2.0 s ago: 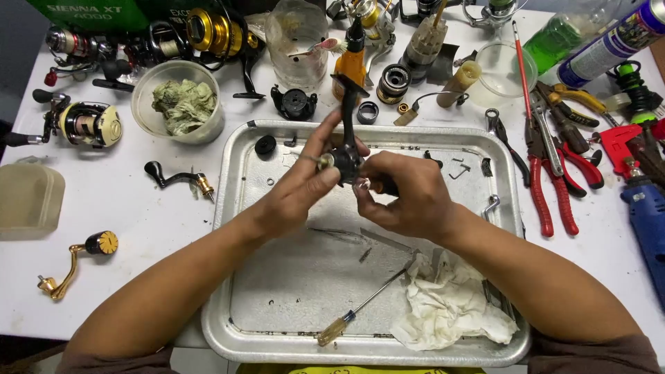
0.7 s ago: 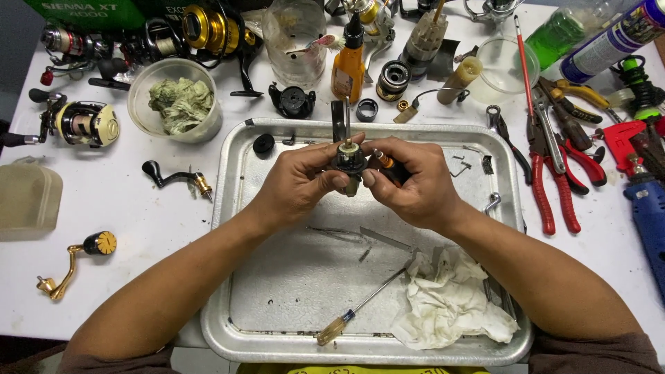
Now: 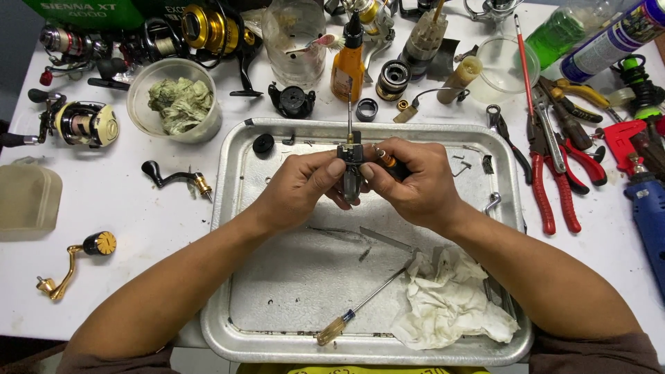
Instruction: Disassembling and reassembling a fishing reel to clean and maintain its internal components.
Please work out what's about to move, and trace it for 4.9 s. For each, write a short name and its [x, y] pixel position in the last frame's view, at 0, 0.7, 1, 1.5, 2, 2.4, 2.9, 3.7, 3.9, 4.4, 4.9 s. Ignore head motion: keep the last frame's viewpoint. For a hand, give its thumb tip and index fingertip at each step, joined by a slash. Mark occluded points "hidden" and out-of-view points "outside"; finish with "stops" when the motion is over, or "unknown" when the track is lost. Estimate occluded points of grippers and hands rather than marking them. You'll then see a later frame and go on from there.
dark gray spinning reel body: [350, 166] [353, 160] [354, 157] [354, 157] [355, 157] [355, 156] [353, 161] [340, 157] [337, 153] [323, 140] [320, 134]
small orange and black screwdriver: [390, 162] [389, 159] [388, 158] [385, 158] [384, 157] [383, 156] [382, 166] [388, 159] [390, 158] [380, 164] [369, 162]
left hand: [342, 161]/[366, 169] [351, 175]/[363, 140] [354, 177]/[358, 131] [355, 178]/[359, 132] [344, 168]/[346, 144] [352, 175]/[348, 142] [356, 185]/[349, 148] [331, 160]/[350, 130] [321, 149]/[343, 127] [296, 121]/[334, 114] [284, 116]/[326, 106]
right hand: [368, 158]/[366, 161] [367, 168]/[364, 151] [359, 177]/[358, 149] [360, 173]/[360, 148] [365, 171]/[359, 145] [361, 176]/[361, 148] [359, 181]/[364, 156] [368, 167]/[362, 140] [359, 169]/[363, 138] [373, 164]/[361, 146] [360, 162]/[349, 137]

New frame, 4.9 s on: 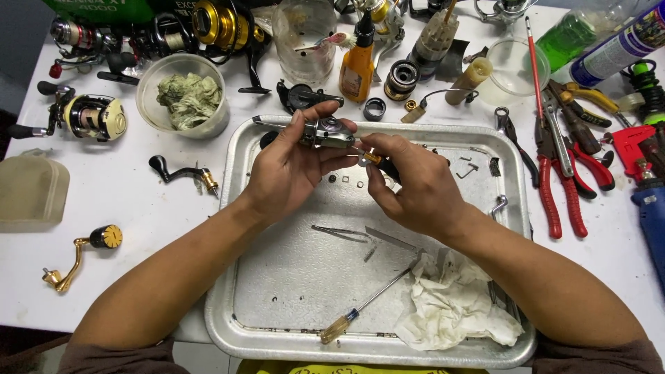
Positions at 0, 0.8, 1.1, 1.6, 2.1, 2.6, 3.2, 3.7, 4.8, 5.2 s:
dark gray spinning reel body: [330, 133] [341, 149] [345, 156] [326, 143] [332, 143] [331, 142] [332, 139] [334, 140] [355, 146] [354, 148]
small orange and black screwdriver: [379, 162] [381, 163] [379, 167] [380, 174] [375, 178] [377, 177] [379, 178] [379, 177] [403, 154] [403, 155]
left hand: [295, 114]/[337, 105] [341, 172]/[351, 121] [349, 174]/[360, 132] [305, 126]/[324, 111] [311, 128]/[331, 114] [311, 125]/[335, 116] [312, 127]/[338, 115] [315, 125]/[340, 117] [334, 138]/[368, 155] [334, 140]/[363, 156]
right hand: [369, 162]/[360, 137] [362, 163]/[361, 145] [372, 164]/[368, 157] [372, 173]/[361, 162] [366, 173]/[356, 167] [372, 168]/[358, 164] [375, 164]/[363, 165] [374, 167]/[360, 164] [383, 149]/[378, 138] [381, 152]/[379, 140]

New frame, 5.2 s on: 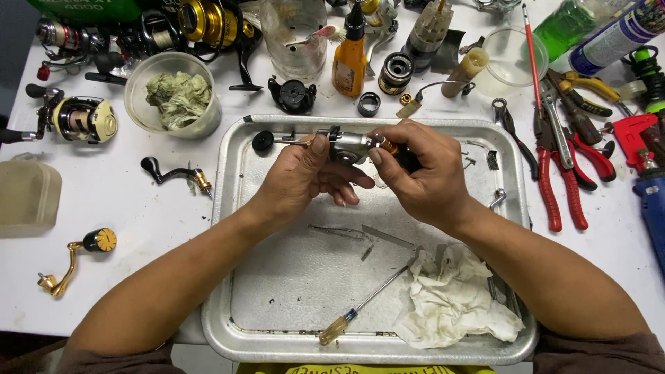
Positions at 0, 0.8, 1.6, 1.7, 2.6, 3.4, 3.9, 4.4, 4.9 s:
dark gray spinning reel body: [346, 144] [335, 157] [334, 164] [335, 164] [343, 176] [345, 176] stops
small orange and black screwdriver: [396, 151] [378, 174] [361, 202] [361, 200] [382, 189] [399, 190] [386, 198] [380, 197] [377, 196]
left hand: [324, 136]/[356, 152] [325, 157]/[351, 135] [344, 177]/[360, 139] [347, 178]/[363, 144] [356, 194]/[365, 124] [358, 202]/[360, 129] stops
right hand: [373, 148]/[370, 136] [356, 177]/[351, 157] [359, 190]/[347, 167] [365, 185]/[348, 169] [355, 176]/[348, 168] [369, 170]/[364, 162] [361, 183]/[349, 176] [351, 198]/[353, 176] [348, 199]/[352, 173]

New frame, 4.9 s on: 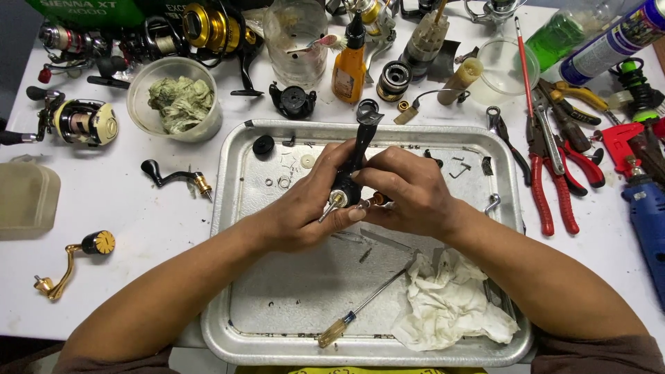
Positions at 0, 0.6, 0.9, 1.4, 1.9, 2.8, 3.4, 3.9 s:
dark gray spinning reel body: [348, 184] [350, 186] [347, 182] [316, 147] [320, 159] [314, 149] [324, 157] [341, 168]
small orange and black screwdriver: [379, 198] [377, 198] [377, 203] [411, 148] [393, 160] [353, 220] [361, 223] [361, 223]
left hand: [361, 209]/[364, 135] [365, 213]/[372, 139] [359, 205]/[363, 133] [291, 128]/[331, 95] [299, 148]/[338, 106] [290, 136]/[324, 94] [304, 152]/[334, 101] [341, 171]/[341, 107]
right hand: [348, 202]/[351, 177] [347, 210]/[355, 178] [349, 200]/[354, 192] [393, 144]/[394, 139] [379, 157]/[382, 158] [343, 226]/[353, 211] [341, 204]/[354, 199] [351, 179]/[352, 159]

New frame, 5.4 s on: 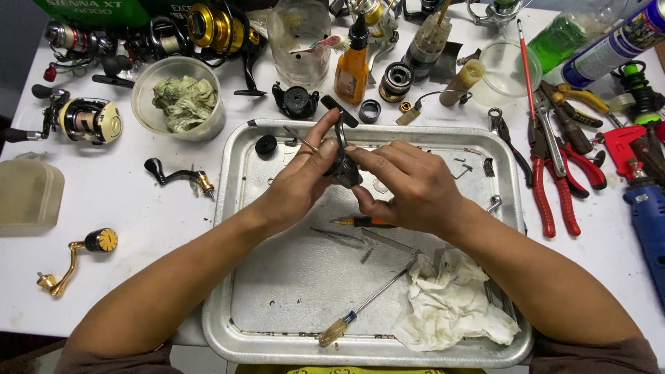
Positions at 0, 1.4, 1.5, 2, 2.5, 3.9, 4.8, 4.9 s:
dark gray spinning reel body: [342, 167] [349, 171] [344, 170] [346, 176] [344, 173] [335, 168] [328, 175] [328, 175]
left hand: [327, 149]/[336, 112] [344, 161]/[349, 115] [332, 156]/[342, 108] [349, 165]/[348, 115] [356, 172]/[362, 116] [345, 159]/[341, 154] [345, 163]/[331, 164] [343, 166]/[332, 167]
right hand: [356, 181]/[349, 151] [381, 175]/[360, 146] [381, 171]/[363, 142] [354, 194]/[342, 148] [356, 195]/[336, 152] [342, 201]/[348, 158] [340, 207]/[337, 166] [343, 206]/[336, 167]

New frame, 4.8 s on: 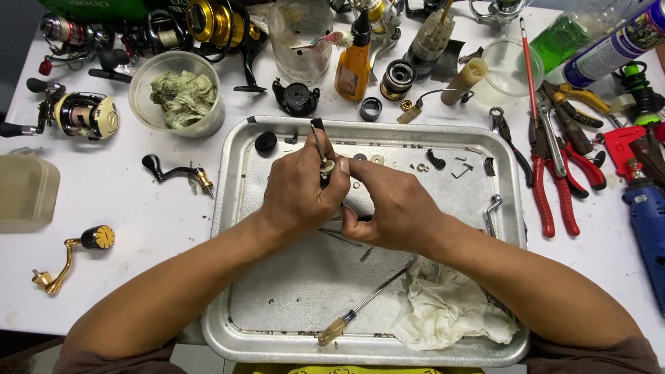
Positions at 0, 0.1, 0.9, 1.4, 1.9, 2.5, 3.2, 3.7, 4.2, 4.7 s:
dark gray spinning reel body: [328, 173] [328, 174] [327, 171] [330, 173] [333, 176] [335, 177] [334, 173] [346, 182] [344, 185] [310, 130]
left hand: [345, 161]/[331, 162] [343, 164]/[332, 166] [319, 127]/[328, 153] [328, 133]/[336, 159] [331, 135]/[335, 163] [335, 140]/[337, 164] [326, 136]/[339, 190] [342, 143]/[339, 218] [344, 145]/[337, 218] [289, 106]/[312, 114]
right hand: [339, 206]/[337, 164] [343, 204]/[336, 166] [347, 182]/[343, 162] [349, 190]/[349, 174] [353, 192]/[351, 177] [356, 195]/[349, 177] [375, 165]/[363, 163] [400, 144]/[381, 142] [399, 147]/[381, 143] [399, 158]/[385, 159]

